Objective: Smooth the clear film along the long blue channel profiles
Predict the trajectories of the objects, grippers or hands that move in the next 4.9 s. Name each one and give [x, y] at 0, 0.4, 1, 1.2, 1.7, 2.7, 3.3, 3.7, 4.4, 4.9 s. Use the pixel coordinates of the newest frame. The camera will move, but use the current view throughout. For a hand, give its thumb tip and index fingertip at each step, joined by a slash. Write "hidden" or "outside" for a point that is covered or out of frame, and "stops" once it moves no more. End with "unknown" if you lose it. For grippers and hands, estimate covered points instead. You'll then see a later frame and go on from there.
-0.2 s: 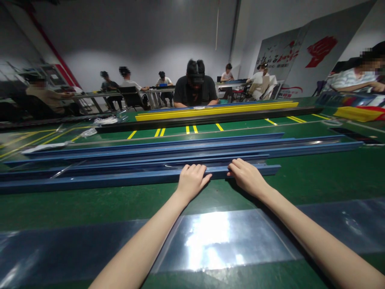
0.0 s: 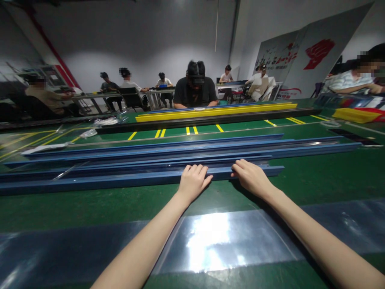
long blue channel profile with clear film: [111, 180] [123, 179] [126, 180] [126, 180] [128, 180] [139, 179] stops
right hand: [233, 171]/[235, 174] [250, 170]/[252, 173] [243, 174]/[250, 171] [233, 174]/[239, 172] [226, 172]/[231, 174] [236, 172]/[237, 172] [230, 174]/[227, 170] stops

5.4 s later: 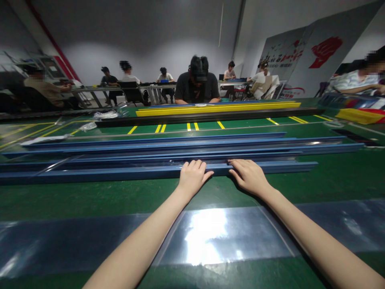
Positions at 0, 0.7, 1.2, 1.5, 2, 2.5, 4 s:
long blue channel profile with clear film: [141, 173] [141, 173] [141, 173] [141, 173] [141, 173] [142, 173] [160, 173]

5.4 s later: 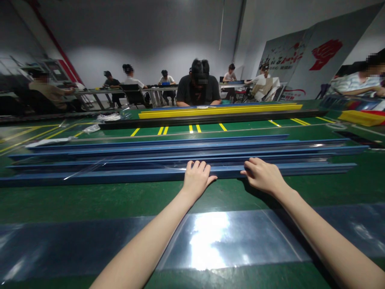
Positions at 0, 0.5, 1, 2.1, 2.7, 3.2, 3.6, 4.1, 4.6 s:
long blue channel profile with clear film: [174, 175] [176, 174] [177, 174] [182, 174] stops
right hand: [243, 170]/[248, 172] [233, 171]/[239, 175] [232, 167]/[236, 172] [230, 171]/[227, 170] stops

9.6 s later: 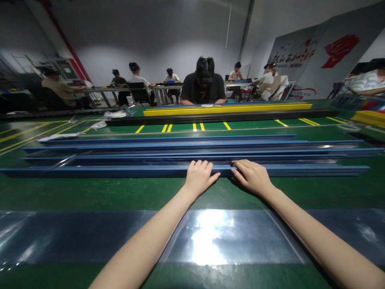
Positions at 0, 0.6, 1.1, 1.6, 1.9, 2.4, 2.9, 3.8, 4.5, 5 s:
long blue channel profile with clear film: [185, 171] [185, 171] [185, 171] [185, 171] [185, 171] [185, 171] [179, 171] [198, 171] [200, 171] [203, 171]
left hand: [219, 173]/[210, 171] [219, 174]/[210, 170] [220, 174]/[210, 170] [219, 174]/[210, 170] [219, 174]/[210, 170] [218, 173]/[211, 170] [217, 173]/[212, 169] [219, 174]/[212, 166] stops
right hand: [232, 171]/[232, 167] [233, 171]/[232, 167] [233, 171]/[232, 167] [233, 171]/[232, 167] [233, 171]/[232, 167] [233, 172]/[232, 170] [230, 169]/[230, 172] [255, 170]/[257, 171] [245, 169]/[246, 171] [251, 170]/[252, 172]

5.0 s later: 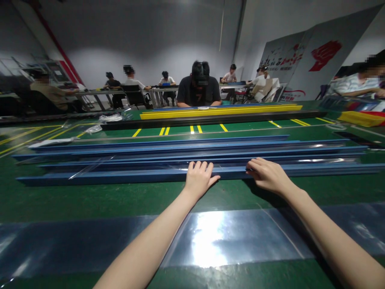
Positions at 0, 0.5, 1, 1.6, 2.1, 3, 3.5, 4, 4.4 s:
left hand: [219, 177]/[212, 166] [219, 177]/[209, 172] stops
right hand: [249, 171]/[249, 173] [231, 174]/[231, 170] [229, 174]/[225, 170] [228, 174]/[223, 169] [229, 175]/[224, 168] [229, 175]/[224, 167] [229, 175]/[224, 167] [231, 174]/[231, 171] [234, 173]/[237, 173]

